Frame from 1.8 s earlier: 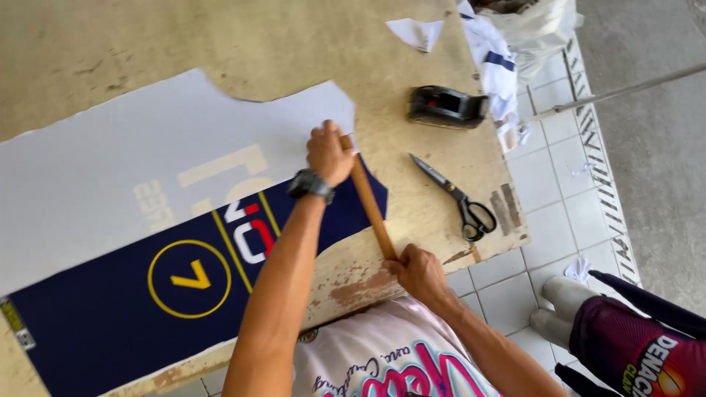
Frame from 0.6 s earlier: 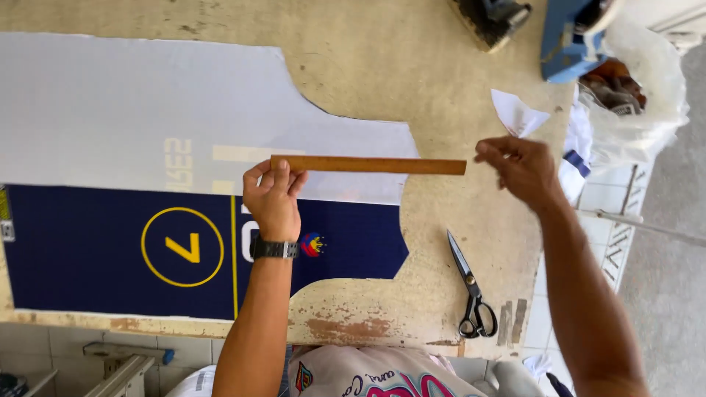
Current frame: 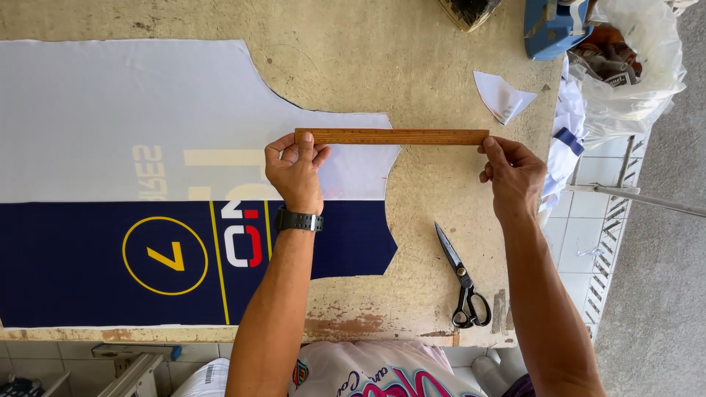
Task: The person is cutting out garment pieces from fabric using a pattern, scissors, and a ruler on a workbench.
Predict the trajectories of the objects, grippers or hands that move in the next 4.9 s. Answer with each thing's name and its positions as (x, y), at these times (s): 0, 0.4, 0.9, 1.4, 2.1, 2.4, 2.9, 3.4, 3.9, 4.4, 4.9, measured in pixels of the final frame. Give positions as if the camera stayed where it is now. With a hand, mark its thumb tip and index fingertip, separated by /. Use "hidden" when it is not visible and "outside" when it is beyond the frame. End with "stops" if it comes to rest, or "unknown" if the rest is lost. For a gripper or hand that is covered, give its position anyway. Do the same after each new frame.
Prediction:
wooden ruler: (392, 137) (400, 121) (401, 121) (396, 121) (386, 121) (384, 119) (402, 121) (336, 148) (326, 139) stops
red tailor's chalk: hidden hidden hidden hidden (311, 113) (302, 49) (354, 110) (399, 164) (439, 211) (431, 206) (432, 204)
left hand: (306, 134)/(292, 136) (321, 123)/(310, 121) (322, 123)/(310, 122) (327, 122)/(297, 120) (323, 119)/(295, 119) (317, 118)/(296, 120) (326, 122)/(309, 122) (253, 101)/(250, 100) (359, 165)/(302, 117) stops
right hand: (488, 137)/(486, 140) (491, 125)/(490, 127) (490, 125)/(491, 124) (389, 140)/(395, 145) (302, 111)/(313, 102) (297, 40)/(304, 35) (489, 122)/(506, 127) (416, 196)/(418, 200) (431, 223)/(426, 204) (419, 209)/(417, 188) (419, 204)/(421, 185)

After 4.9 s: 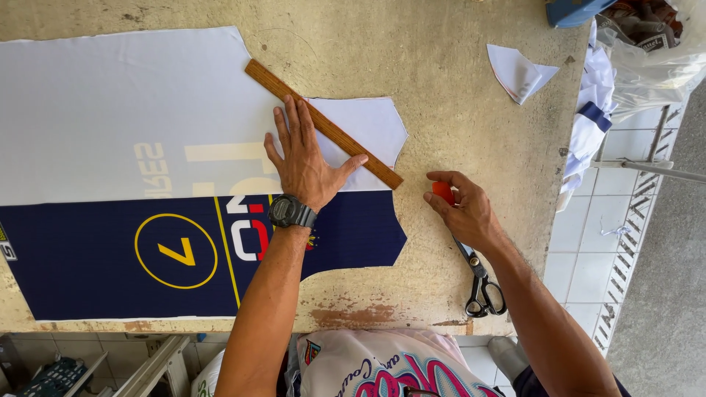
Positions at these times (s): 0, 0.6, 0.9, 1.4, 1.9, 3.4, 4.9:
wooden ruler: (324, 125) (322, 124) (322, 123) (319, 120) (318, 120) (343, 93) (417, 58)
black-handled scissors: (477, 265) (477, 265) (477, 265) (477, 265) (477, 265) hidden (451, 230)
red tailor's chalk: (442, 193) (384, 134) (319, 103) (311, 102) (310, 98) hidden (480, 114)
left hand: (369, 158)/(302, 101) (367, 156)/(300, 102) (359, 160)/(302, 104) (363, 156)/(300, 102) (363, 154)/(300, 102) (341, 167)/(323, 141) (368, 186)/(367, 185)
right hand: (428, 193)/(431, 173) (387, 139)/(386, 126) (326, 108)/(318, 94) (319, 108)/(306, 93) (318, 105)/(306, 89) (419, 139)/(426, 143) (461, 281)/(473, 249)

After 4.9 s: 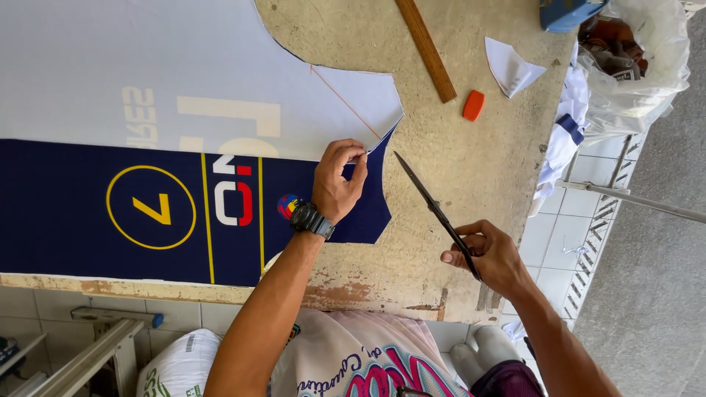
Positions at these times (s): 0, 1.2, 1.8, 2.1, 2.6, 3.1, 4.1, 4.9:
black-handled scissors: (437, 210) (408, 166) (420, 182) (419, 183) (424, 191) (409, 166) (395, 152) (399, 156)
left hand: (363, 154)/(363, 153) (373, 159)/(372, 157) (452, 142)/(445, 93) (452, 143)/(444, 91) (462, 144)/(454, 89) (442, 115)/(424, 63) (420, 128)/(426, 107) (369, 150)/(367, 150)
right hand: (442, 258)/(455, 231) (424, 210)/(432, 190) (422, 211)/(436, 196) (421, 212)/(436, 197) (419, 211)/(431, 196) (406, 194)/(421, 183) (416, 197)/(425, 185) (424, 199)/(430, 183)

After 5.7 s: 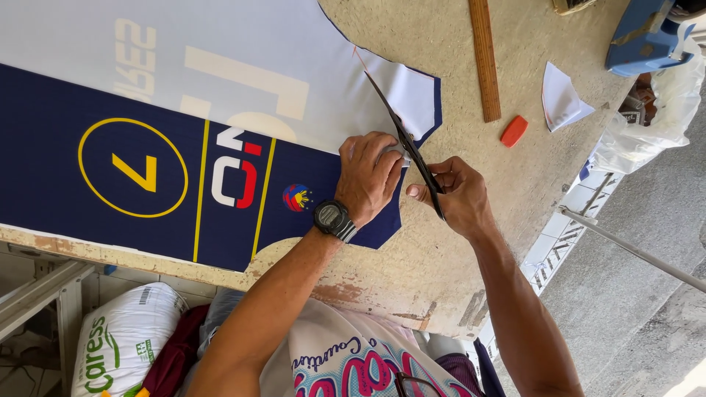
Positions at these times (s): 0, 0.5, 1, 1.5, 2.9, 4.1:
black-handled scissors: (403, 132) (406, 132) (402, 126) (399, 121) (390, 105) (390, 101)
right hand: (410, 189)/(427, 174) (417, 190)/(436, 183) (408, 178)/(424, 168) (403, 174)/(422, 161) (388, 153)/(410, 144) (395, 149)/(412, 141)

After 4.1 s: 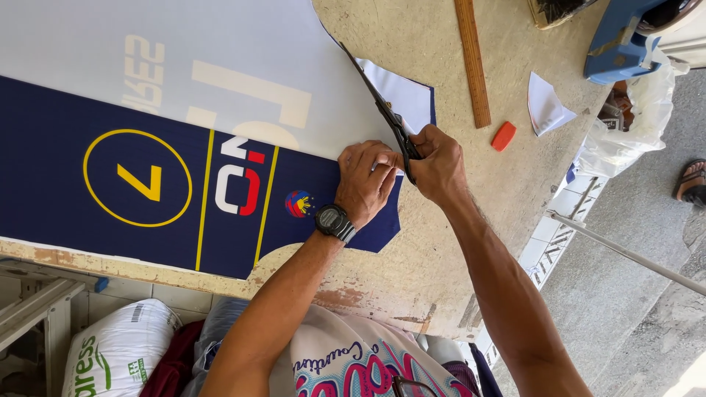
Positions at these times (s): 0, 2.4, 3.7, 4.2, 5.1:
black-handled scissors: (385, 109) hidden (481, 268) stops
folded white fabric panel: (168, 55) (119, 98) (144, 33) outside outside
left hand: (396, 163)/(394, 162) (229, 253)/(219, 237) outside outside (90, 8)/(106, 27)
right hand: (391, 154)/(407, 147) (386, 217)/(396, 194) (423, 158)/(430, 160) (224, 86)/(219, 79) (104, 53)/(103, 28)

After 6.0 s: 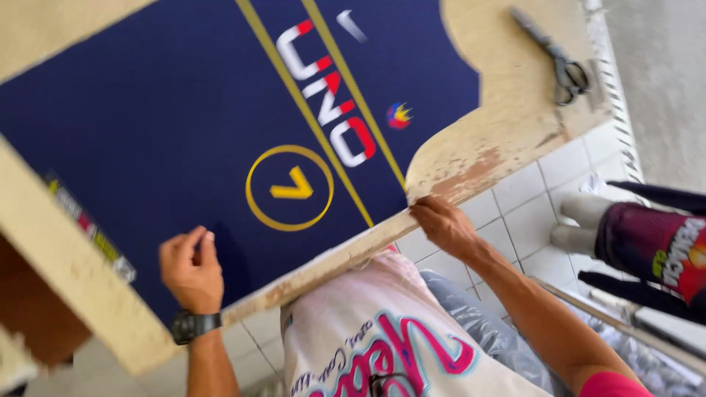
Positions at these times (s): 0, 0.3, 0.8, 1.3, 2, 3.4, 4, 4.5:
navy printed jersey panel: (248, 132) (253, 147) (272, 140) (264, 144) (262, 163) (266, 165) (270, 157) (269, 153)
left hand: (207, 233)/(202, 229) (180, 347)/(177, 344) (196, 324)/(193, 318) (188, 341)/(187, 346) (28, 257)/(34, 257) (40, 187)/(6, 176) (52, 189)/(5, 179) (23, 186)/outside
right hand: (413, 213)/(409, 207) (415, 208)/(403, 203) (412, 199)/(409, 195) (416, 216)/(417, 218) (349, 67)/(356, 62) (305, 31)/(308, 12) (311, 25)/(312, 10) (313, 21)/(314, 6)

